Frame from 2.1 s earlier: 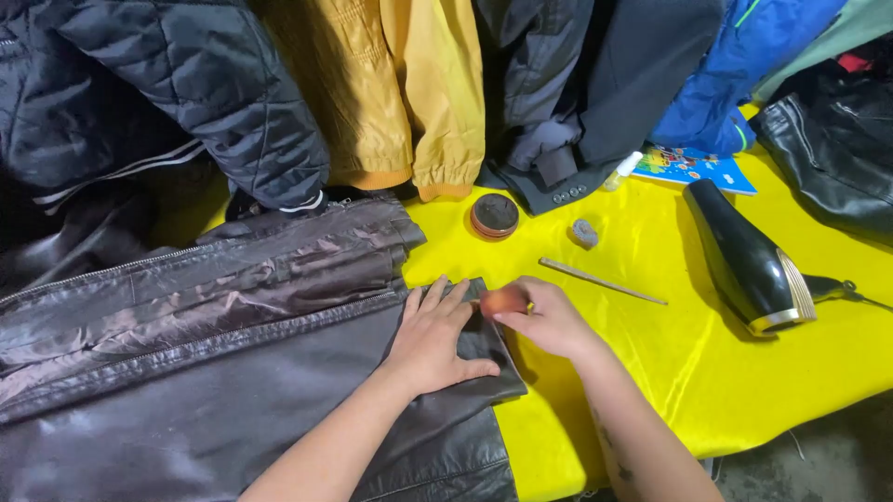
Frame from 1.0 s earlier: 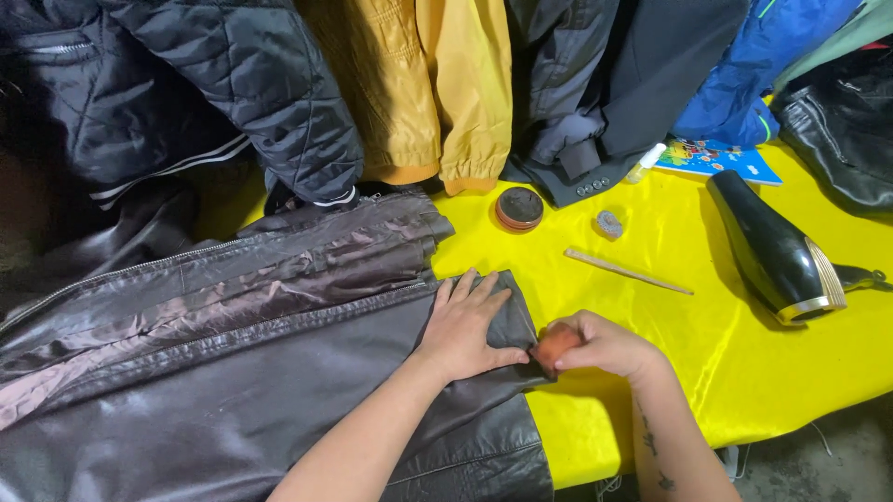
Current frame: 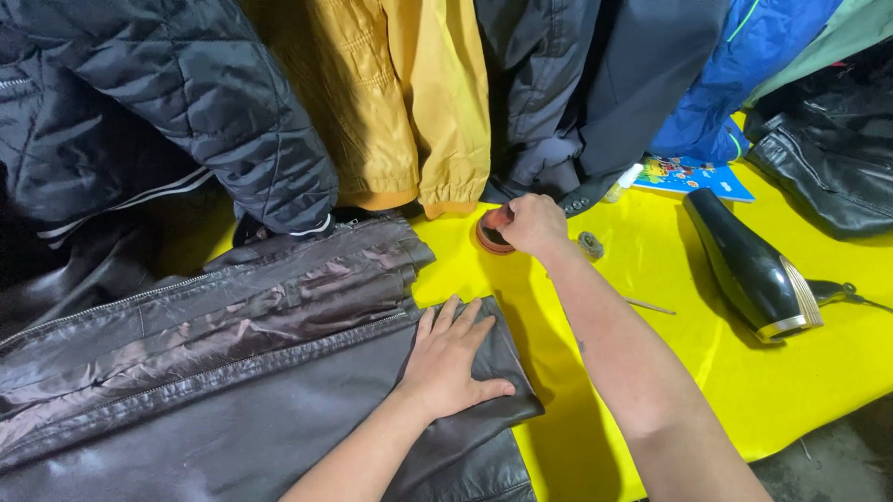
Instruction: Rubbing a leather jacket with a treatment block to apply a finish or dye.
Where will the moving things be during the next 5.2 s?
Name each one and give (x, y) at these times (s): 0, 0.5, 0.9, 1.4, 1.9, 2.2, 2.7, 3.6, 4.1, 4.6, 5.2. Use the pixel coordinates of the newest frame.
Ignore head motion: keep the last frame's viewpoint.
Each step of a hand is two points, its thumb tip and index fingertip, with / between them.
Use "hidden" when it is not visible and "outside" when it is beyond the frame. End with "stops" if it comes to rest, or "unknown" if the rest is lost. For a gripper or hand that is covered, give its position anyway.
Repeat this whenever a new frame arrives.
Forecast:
orange-brown wooden polishing brush: (498, 219) (494, 219) (530, 238) (535, 341) (537, 373) (549, 356) (551, 381) (534, 372) (546, 358) (543, 382) (534, 368)
right hand: (495, 224)/(506, 225) (488, 226)/(500, 226) (512, 249)/(522, 233) (531, 360)/(524, 337) (545, 381)/(524, 372) (541, 372)/(534, 370) (553, 391)/(541, 390) (539, 384)/(531, 380) (543, 374)/(535, 368) (545, 394)/(536, 393) (537, 381)/(529, 377)

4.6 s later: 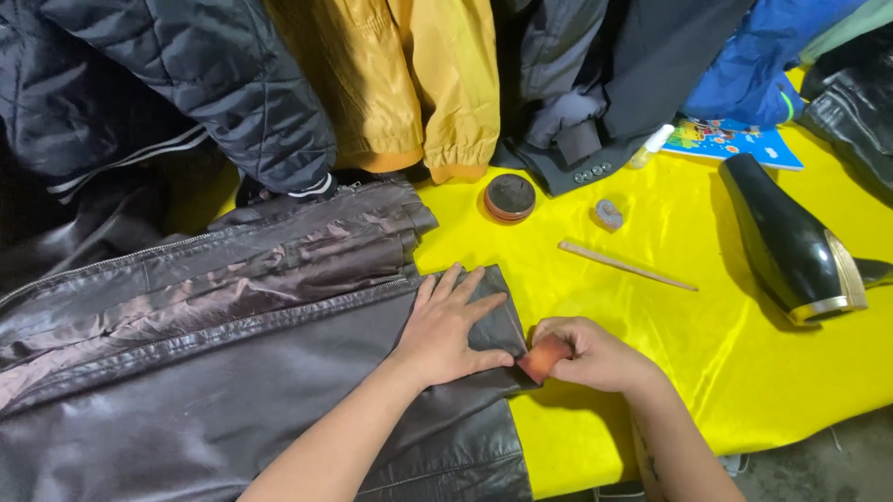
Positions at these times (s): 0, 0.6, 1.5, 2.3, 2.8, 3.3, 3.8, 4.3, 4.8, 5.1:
orange-brown wooden polishing brush: (544, 357) (535, 342) (541, 316) (537, 337) (532, 328) (546, 325) (543, 342) (542, 359) (529, 315) (543, 337)
right hand: (546, 369)/(536, 367) (537, 355)/(529, 351) (533, 332)/(529, 321) (532, 349)/(527, 345) (525, 335)/(520, 329) (534, 339)/(529, 331) (539, 361)/(529, 356) (542, 371)/(533, 369) (529, 329)/(520, 315) (545, 353)/(530, 346)

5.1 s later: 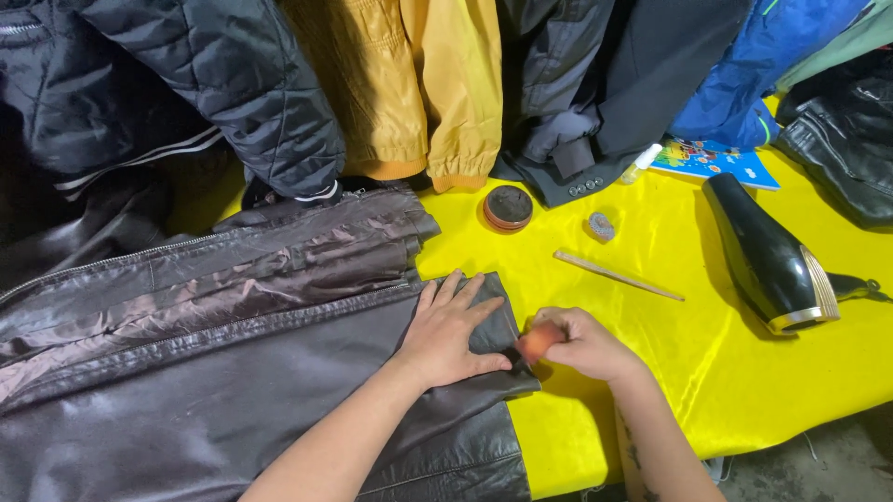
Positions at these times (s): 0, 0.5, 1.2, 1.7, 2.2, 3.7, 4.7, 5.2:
orange-brown wooden polishing brush: (539, 342) (530, 339) (543, 338) (539, 337) (542, 332) (542, 312) (535, 359) (529, 343)
right hand: (540, 357)/(526, 350) (535, 353)/(522, 346) (539, 354)/(534, 351) (551, 352)/(527, 340) (546, 350)/(530, 339) (531, 328)/(530, 315) (535, 369)/(528, 365) (538, 354)/(531, 345)

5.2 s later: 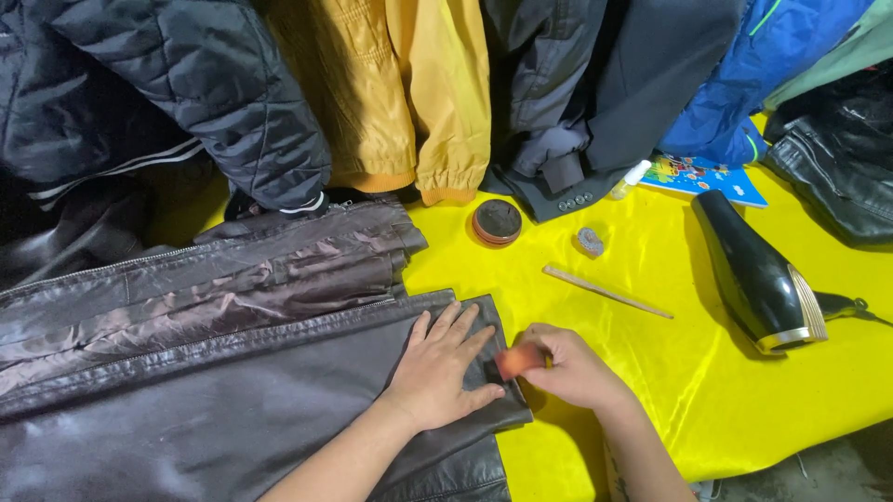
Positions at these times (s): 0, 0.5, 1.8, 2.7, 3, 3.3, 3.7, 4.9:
orange-brown wooden polishing brush: (519, 360) (513, 358) (511, 355) (524, 376) (511, 343) (520, 367) (512, 356) (521, 361)
right hand: (528, 372)/(521, 362) (516, 368)/(509, 359) (516, 366)/(502, 356) (527, 379)/(519, 382) (509, 352)/(506, 346) (529, 373)/(525, 371) (521, 368)/(510, 359) (523, 370)/(518, 363)

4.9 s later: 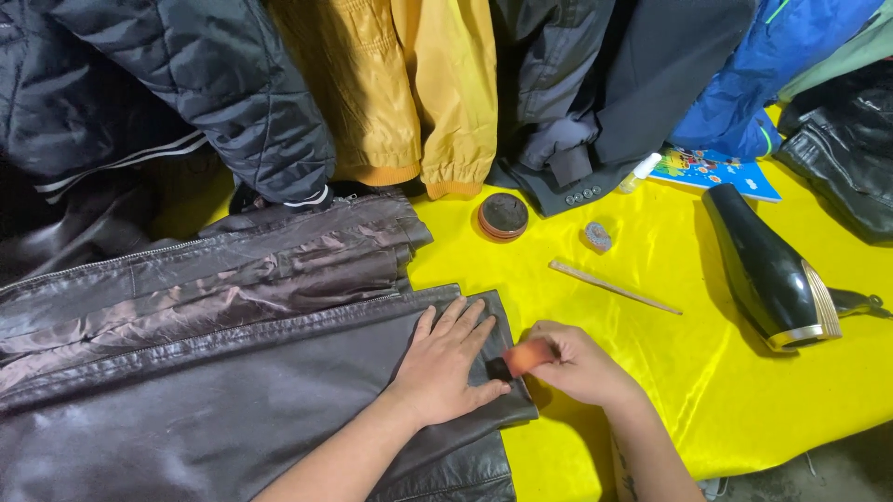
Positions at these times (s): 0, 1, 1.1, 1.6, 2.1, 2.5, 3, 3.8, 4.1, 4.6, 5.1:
orange-brown wooden polishing brush: (526, 357) (544, 198) (526, 195) (505, 208) (502, 210) (500, 212) (526, 195) (539, 335) (546, 355) (544, 379) (541, 370)
left hand: (510, 384)/(494, 320) (509, 386)/(494, 322) (508, 386)/(493, 321) (507, 385)/(492, 321) (508, 383)/(493, 320) (509, 383)/(493, 320) (508, 383)/(494, 321) (508, 386)/(490, 314) (501, 385)/(507, 344) (524, 405)/(509, 348) (525, 408)/(508, 350)
right hand: (528, 366)/(523, 359) (529, 207)/(544, 203) (518, 203)/(533, 197) (506, 216)/(517, 212) (501, 219)/(514, 213) (496, 218)/(510, 216) (512, 201)/(528, 197) (525, 350)/(524, 333) (539, 371)/(533, 346) (534, 391)/(521, 379) (527, 381)/(523, 377)

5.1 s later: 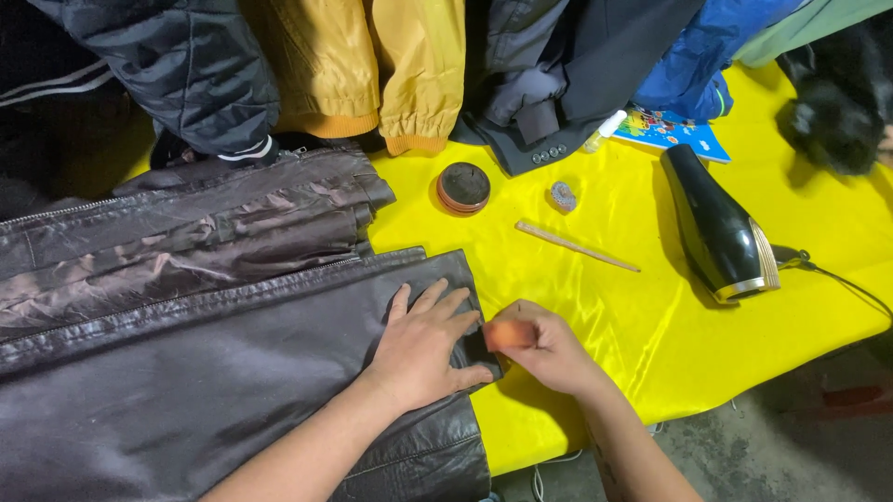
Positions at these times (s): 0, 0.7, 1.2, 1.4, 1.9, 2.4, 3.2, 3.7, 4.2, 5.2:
orange-brown wooden polishing brush: (508, 335) (506, 339) (507, 328) (519, 353) (511, 343) (507, 336) (519, 355) stops
right hand: (494, 346)/(490, 342) (495, 347)/(488, 347) (491, 336)/(489, 328) (513, 363)/(503, 356) (499, 353)/(493, 347) (494, 345)/(491, 339) (511, 362)/(499, 357) (504, 369)/(495, 359) (515, 366)/(502, 361) (517, 368)/(501, 361)

